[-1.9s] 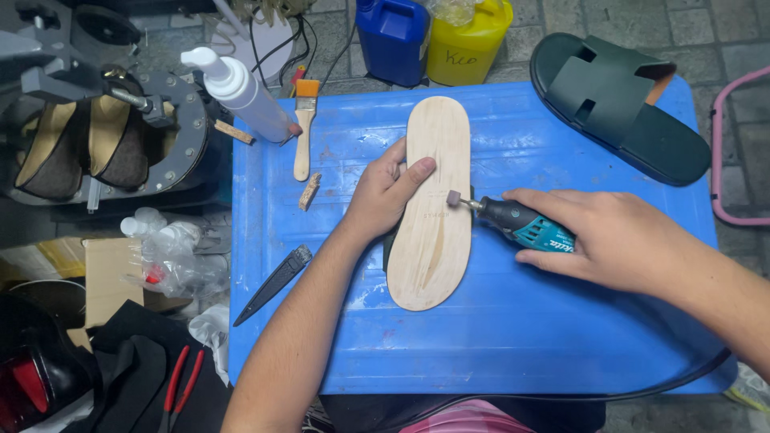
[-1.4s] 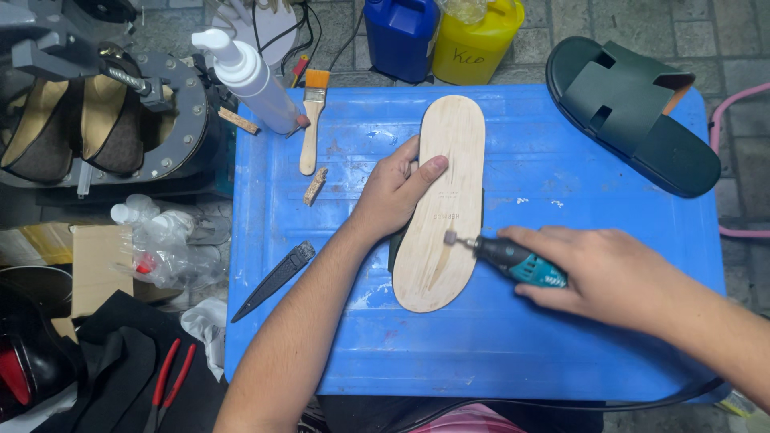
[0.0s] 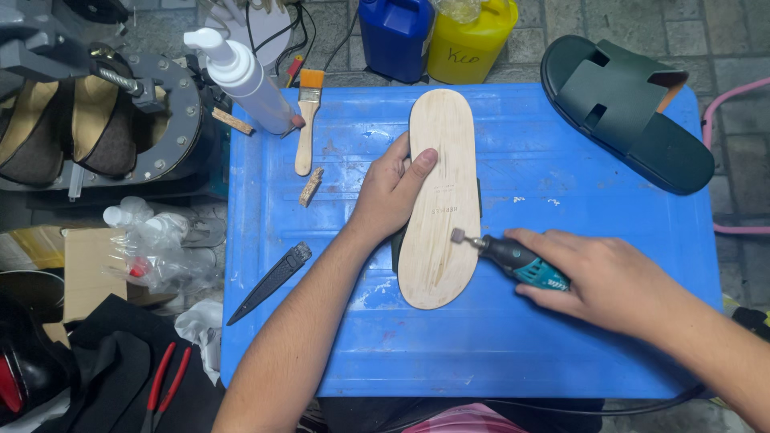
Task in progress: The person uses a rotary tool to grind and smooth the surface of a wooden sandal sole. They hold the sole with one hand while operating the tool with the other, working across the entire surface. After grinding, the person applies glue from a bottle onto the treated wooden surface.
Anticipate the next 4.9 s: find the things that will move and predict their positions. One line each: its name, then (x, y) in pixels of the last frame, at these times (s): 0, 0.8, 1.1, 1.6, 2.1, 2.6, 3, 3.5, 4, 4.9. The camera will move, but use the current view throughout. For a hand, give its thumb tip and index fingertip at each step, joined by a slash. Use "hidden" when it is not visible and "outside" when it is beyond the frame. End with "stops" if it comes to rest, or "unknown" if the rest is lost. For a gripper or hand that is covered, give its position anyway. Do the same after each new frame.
teal and black rotary tool: (545, 272) (536, 281) (530, 310) (534, 299) (535, 299) (538, 302) (536, 306) (539, 282) (537, 279) (553, 226)
right hand: (517, 296)/(503, 232) (517, 298)/(500, 239) (517, 328)/(488, 270) (520, 316)/(500, 258) (521, 317)/(497, 258) (524, 322)/(492, 264) (523, 326)/(492, 268) (522, 307)/(502, 246) (526, 308)/(496, 248) (528, 251)/(511, 182)

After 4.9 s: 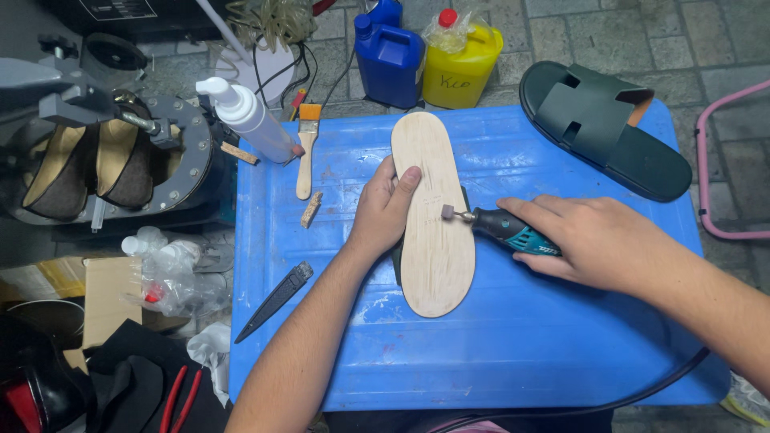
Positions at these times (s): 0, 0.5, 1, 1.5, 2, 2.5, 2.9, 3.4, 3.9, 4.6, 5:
green sandal with pale wooden sole: (433, 215) (434, 216) (432, 216) (431, 213) (429, 205) (428, 204) (428, 203) (426, 203) (428, 206) (420, 249) (425, 263)
teal and black rotary tool: (537, 239) (535, 241) (534, 273) (543, 269) (555, 288) (566, 286) (564, 328) (560, 318) (572, 277) (563, 245) (575, 247)
left hand: (417, 170)/(417, 157) (417, 171)/(419, 161) (417, 170)/(419, 157) (416, 168)/(418, 157) (407, 160)/(413, 151) (398, 152)/(407, 150) (396, 151)/(406, 150) (395, 149)/(407, 146) (404, 153)/(412, 144) (426, 210)/(429, 191) (443, 246)/(440, 222)
right hand: (515, 264)/(495, 200) (519, 263)/(496, 205) (529, 297)/(485, 243) (528, 296)/(500, 239) (539, 309)/(518, 247) (545, 307)/(527, 244) (543, 349)/(523, 286) (545, 340)/(517, 278) (545, 304)/(534, 236) (572, 235)/(520, 203) (584, 252)/(523, 213)

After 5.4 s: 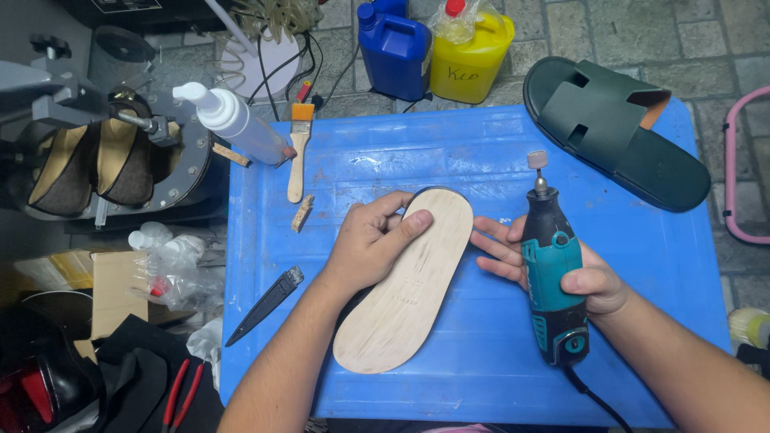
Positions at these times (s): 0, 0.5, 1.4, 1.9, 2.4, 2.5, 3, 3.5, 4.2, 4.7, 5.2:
green sandal with pale wooden sole: (407, 281) (413, 281) (409, 282) (410, 278) (389, 222) (390, 211) (389, 209) (381, 201) (381, 257) (394, 249) (402, 223)
teal and black rotary tool: (553, 277) (550, 273) (552, 248) (559, 255) (557, 245) (556, 244) (568, 251) stops
left hand: (428, 218)/(430, 208) (455, 271)/(435, 169) (546, 363)/(524, 302) (450, 337)/(388, 251) (401, 294)/(334, 206) (393, 276)/(336, 186) (395, 272)/(344, 184) (394, 275)/(348, 183) (362, 295)/(405, 255) (397, 261)/(447, 233) (479, 232)/(403, 146)
right hand: (567, 279)/(509, 230) (560, 278)/(508, 228) (561, 234)/(523, 191) (521, 268)/(538, 201) (531, 254)/(547, 196) (532, 259)/(546, 195) (481, 409)/(447, 364) (502, 314)/(489, 268) (457, 356)/(412, 331) (476, 252)/(411, 253) (448, 249)/(407, 233)

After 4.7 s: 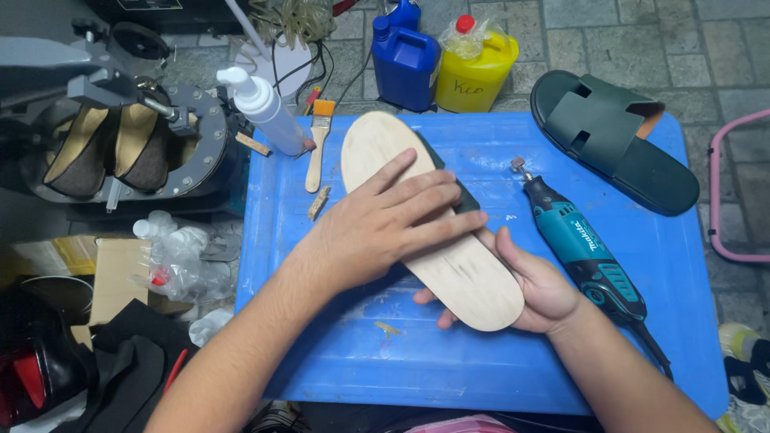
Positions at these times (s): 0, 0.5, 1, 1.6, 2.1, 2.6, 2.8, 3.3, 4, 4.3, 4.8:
green sandal with pale wooden sole: (427, 223) (425, 205) (440, 199) (419, 219) (460, 170) (488, 152) (478, 166) (448, 184) (467, 180) (463, 190) (429, 229)
left hand: (427, 236)/(482, 207) (504, 214)/(435, 128) (519, 248)/(449, 161) (402, 76)/(395, 78) (525, 345)/(467, 238) (510, 190)/(498, 114) (474, 134)/(452, 74) (443, 166)/(408, 120) (452, 210)/(415, 126) (450, 192)/(428, 153) (435, 183)/(402, 138)
right hand: (504, 229)/(440, 229) (470, 231)/(428, 216) (481, 223)/(440, 206) (466, 239)/(430, 210) (505, 205)/(449, 192) (531, 200)/(497, 168) (522, 210)/(480, 179) (496, 217)/(452, 196) (460, 241)/(450, 214) (461, 237)/(450, 214) (448, 289)/(421, 244)

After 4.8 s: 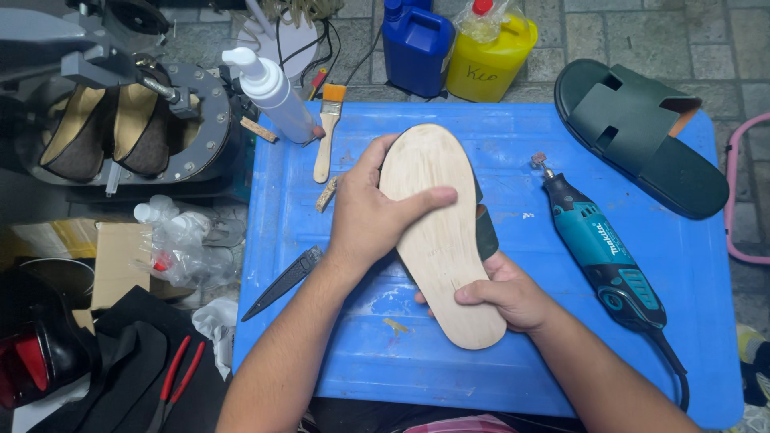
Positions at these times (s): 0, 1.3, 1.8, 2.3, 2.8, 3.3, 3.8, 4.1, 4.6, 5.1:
green sandal with pale wooden sole: (440, 233) (446, 248) (445, 250) (471, 205) (449, 215) (461, 211) (454, 194) (454, 201) (488, 182) (495, 178)
left hand: (450, 188)/(414, 139) (381, 170)/(411, 149) (400, 169)/(407, 163) (502, 261)/(466, 186) (523, 202)/(430, 101) (566, 279)/(513, 148) (578, 335)/(551, 204) (548, 266)/(529, 147) (533, 353)/(492, 246) (531, 344)/(471, 233)
right hand: (458, 296)/(430, 246) (470, 272)/(444, 276) (469, 274)/(446, 285) (509, 220)/(461, 211) (494, 239)/(449, 228) (510, 234)/(471, 206) (524, 233)/(476, 200) (505, 224)/(460, 206) (535, 200)/(465, 194) (537, 206)/(479, 193)

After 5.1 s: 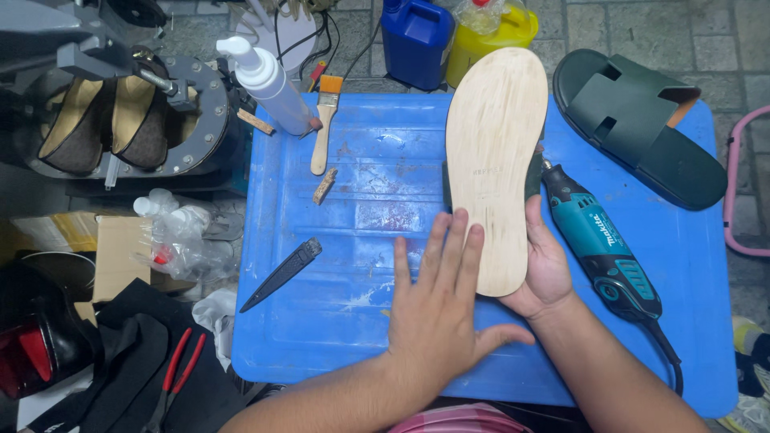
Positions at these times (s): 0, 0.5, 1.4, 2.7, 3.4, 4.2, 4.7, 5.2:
green sandal with pale wooden sole: (494, 172) (487, 173) (443, 239) (483, 218) (456, 184) (482, 238) (511, 237) (512, 242)
left hand: (527, 338)/(468, 226) (532, 377)/(507, 259) (467, 144)/(424, 147) (444, 253)/(435, 189) (362, 201)/(397, 176) (433, 236)/(432, 198) (408, 229)/(405, 200) (407, 240)/(411, 218)
right hand: (537, 200)/(479, 187) (532, 200)/(465, 188) (515, 275)/(441, 225) (550, 204)/(533, 169) (482, 256)/(485, 226) (481, 271)/(464, 231) (508, 268)/(503, 234) (510, 270)/(499, 227)

